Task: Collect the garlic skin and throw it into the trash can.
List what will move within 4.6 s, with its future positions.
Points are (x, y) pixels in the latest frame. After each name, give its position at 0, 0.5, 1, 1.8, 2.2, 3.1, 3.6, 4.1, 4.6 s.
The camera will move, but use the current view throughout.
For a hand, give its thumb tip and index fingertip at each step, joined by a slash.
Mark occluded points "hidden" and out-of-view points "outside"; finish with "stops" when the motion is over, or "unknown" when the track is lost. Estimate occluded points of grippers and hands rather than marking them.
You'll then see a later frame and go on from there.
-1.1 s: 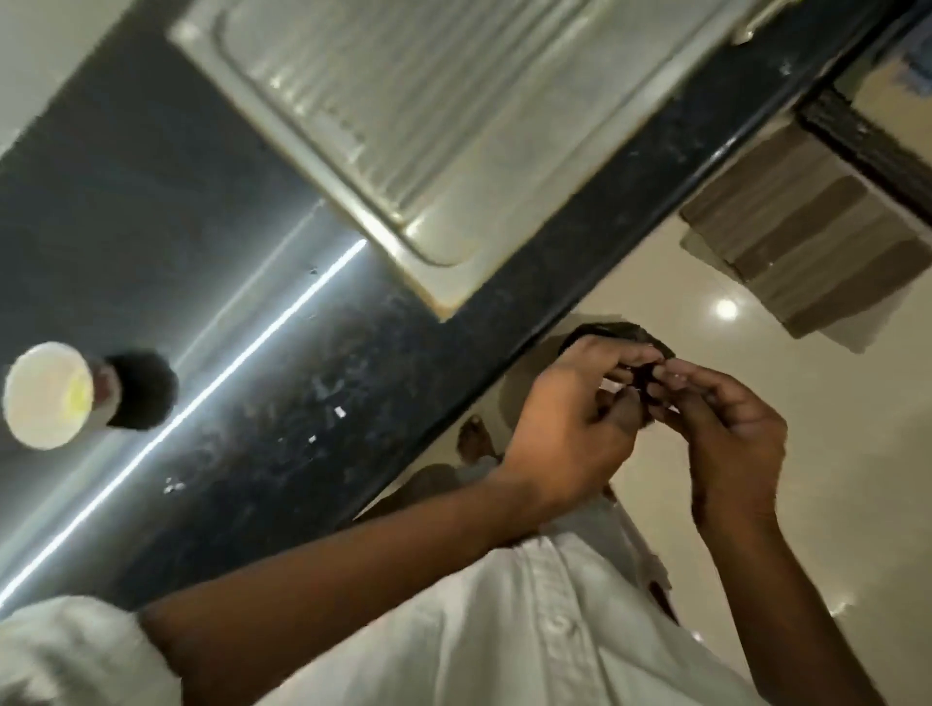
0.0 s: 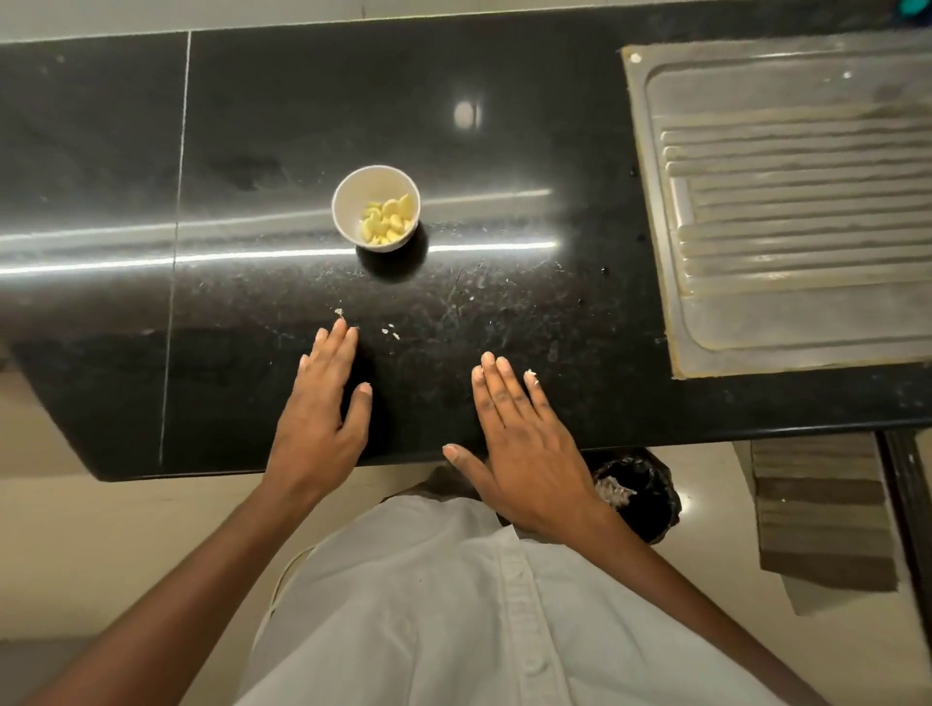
white garlic skin scraps: (532, 376) (540, 293) (415, 348) (407, 353) (466, 333) (544, 356) (507, 373) (564, 396) (675, 474)
small garlic skin flake: (339, 311) (315, 299) (271, 311) (284, 321) (323, 336) (394, 357) (406, 369) (424, 370) hidden
left hand: (362, 385)/(351, 327) (344, 365)/(326, 311) (302, 374)/(282, 322) (312, 382)/(296, 336) (343, 406)/(333, 352) (391, 428)/(391, 371) (390, 435)/(398, 382) (415, 432)/(423, 384) (598, 500)/(627, 462)
right hand: (453, 441)/(483, 368) (456, 347)/(493, 281) (384, 443)/(373, 368) (378, 450)/(370, 374) (418, 412)/(420, 344) (497, 420)/(496, 363) (458, 457)/(461, 386) (525, 456)/(512, 406) (686, 477)/(688, 461)

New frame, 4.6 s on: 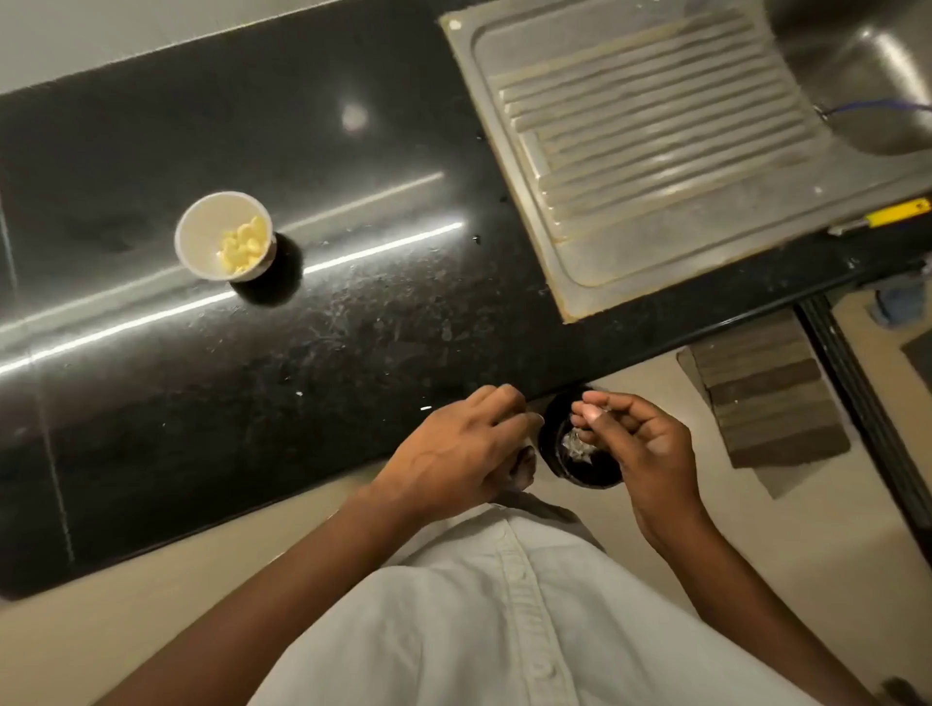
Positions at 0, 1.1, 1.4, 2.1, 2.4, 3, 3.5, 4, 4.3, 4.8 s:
white garlic skin scraps: (581, 413) (557, 432) (546, 432) (511, 424) (491, 424) (524, 424) (668, 447) (684, 468) (659, 460) (645, 452)
small garlic skin flake: hidden (438, 400) (460, 395) (304, 381) (275, 376) (363, 357) (555, 412) (676, 447) (651, 443) (637, 439)
left hand: (515, 460)/(533, 416) (414, 478)/(439, 427) (429, 472)/(457, 417) (324, 458)/(300, 398) (305, 451)/(277, 392) (373, 424)/(364, 359) (640, 417)/(650, 421) (669, 450)/(668, 449) (650, 440)/(653, 438) (637, 445)/(641, 433)
right hand: (590, 413)/(590, 397) (566, 428)/(555, 418) (555, 429)/(544, 419) (519, 416)/(508, 408) (500, 418)/(487, 410) (535, 419)/(523, 408) (676, 454)/(677, 437) (694, 470)/(681, 467) (660, 469)/(654, 459) (647, 450)/(645, 450)

